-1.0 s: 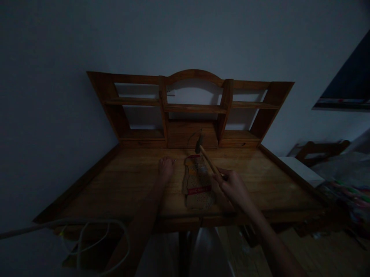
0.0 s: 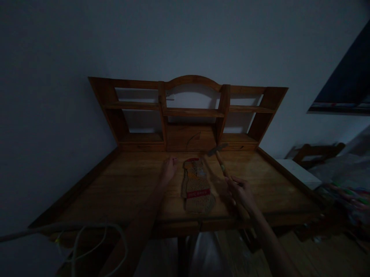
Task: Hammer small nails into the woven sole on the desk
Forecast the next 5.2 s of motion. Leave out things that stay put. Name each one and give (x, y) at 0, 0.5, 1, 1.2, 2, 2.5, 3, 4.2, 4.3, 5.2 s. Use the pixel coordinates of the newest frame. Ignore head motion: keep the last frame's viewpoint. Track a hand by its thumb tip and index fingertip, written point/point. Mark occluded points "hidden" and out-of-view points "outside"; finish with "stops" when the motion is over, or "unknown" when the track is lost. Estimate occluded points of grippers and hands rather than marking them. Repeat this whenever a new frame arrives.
wooden-handled hammer: (224, 169) (224, 174) (226, 176) (226, 175) (226, 176) (226, 175) (226, 175) (215, 179) stops
left hand: (175, 161)/(178, 160) (190, 167)/(196, 159) (188, 159)/(190, 159) (192, 164)/(192, 164) (197, 174)/(196, 175) stops
right hand: (227, 178)/(226, 186) (227, 184)/(224, 185) (228, 183)/(225, 186) (228, 183)/(225, 186) (228, 182)/(224, 184) (228, 184)/(224, 184) (228, 183)/(224, 184) (225, 200)/(221, 186) stops

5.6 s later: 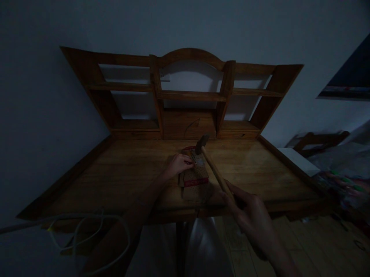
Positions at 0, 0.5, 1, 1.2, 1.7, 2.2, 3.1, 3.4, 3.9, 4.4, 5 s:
wooden-handled hammer: (216, 172) (215, 176) (214, 173) (212, 178) (212, 178) (214, 177) (214, 174) (210, 178) (216, 175) (226, 173) (233, 165)
left hand: (195, 165)/(195, 166) (194, 166)/(195, 166) (194, 165)/(195, 166) (194, 165)/(195, 167) (195, 166)/(195, 167) (194, 166)/(195, 167) (193, 166)/(195, 167) (194, 166)/(195, 167) (194, 166)/(194, 167) (188, 152)/(188, 154) (182, 152)/(181, 153)
right hand: (224, 194)/(221, 180) (223, 196)/(220, 183) (223, 197)/(221, 183) (221, 198)/(218, 186) (220, 198)/(217, 186) (222, 199)/(220, 187) (222, 195)/(220, 182) (219, 197)/(215, 184) (222, 194)/(221, 181) (231, 191)/(228, 179) (234, 172)/(230, 174)

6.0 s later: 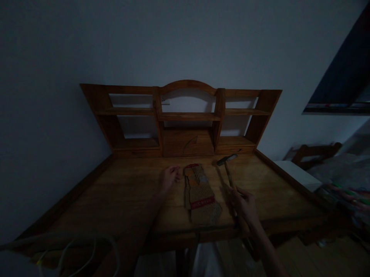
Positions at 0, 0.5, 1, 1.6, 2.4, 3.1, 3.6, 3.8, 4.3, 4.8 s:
left hand: (179, 169)/(179, 168) (191, 177)/(192, 174) (188, 179)/(198, 174) (189, 176)/(197, 165) (194, 179)/(205, 172) (195, 180)/(206, 173) (193, 179)/(206, 173) (194, 180)/(206, 176) stops

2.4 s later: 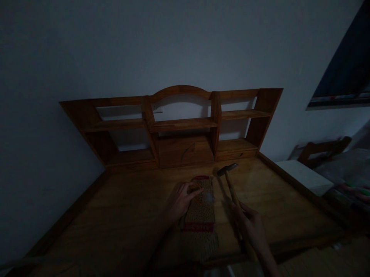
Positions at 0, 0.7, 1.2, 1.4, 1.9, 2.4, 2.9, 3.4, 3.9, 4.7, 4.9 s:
left hand: (192, 197)/(203, 189) (193, 199)/(204, 191) (191, 198)/(204, 191) (192, 199)/(205, 194) (191, 200)/(205, 196) (190, 199)/(205, 194) (189, 200)/(206, 199) (190, 199)/(201, 186) (194, 197)/(207, 186) (194, 194)/(204, 181) (194, 193)/(203, 179)

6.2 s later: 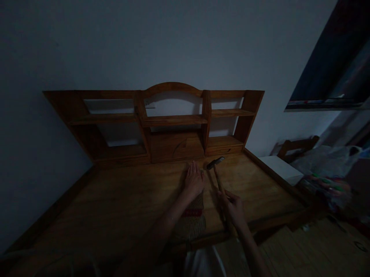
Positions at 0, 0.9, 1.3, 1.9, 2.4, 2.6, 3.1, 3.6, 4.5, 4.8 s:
left hand: (202, 173)/(196, 165) (201, 173)/(195, 165) (182, 158)/(185, 154) (192, 185)/(191, 195) (193, 185)/(190, 195) (193, 185)/(190, 195) (186, 177)/(190, 174) (185, 190)/(195, 179) (181, 198)/(193, 185) (183, 200)/(194, 189)

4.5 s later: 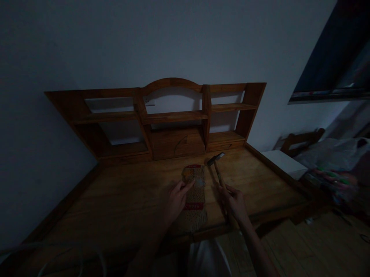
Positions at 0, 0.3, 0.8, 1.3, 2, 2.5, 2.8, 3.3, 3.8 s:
wooden-handled hammer: (220, 179) (221, 179) (220, 179) (231, 178) (243, 174) (244, 175) (242, 174) stops
brown woven sole with red stripe: (192, 198) (192, 198) (192, 198) (210, 191) (225, 179) stops
left hand: (182, 193)/(195, 180) (185, 194)/(195, 183) (182, 195)/(179, 183) (213, 211)/(200, 190) (232, 194)/(219, 177) (231, 192)/(220, 176) (229, 190)/(219, 175) (210, 183)/(211, 188) (163, 219)/(165, 226)
right hand: (222, 187)/(219, 186) (222, 187)/(219, 186) (222, 187)/(219, 187) (234, 186)/(231, 194) (246, 175)/(245, 182) (244, 180)/(248, 184) (245, 183)/(248, 182) (257, 195)/(258, 190) (235, 214)/(234, 199)

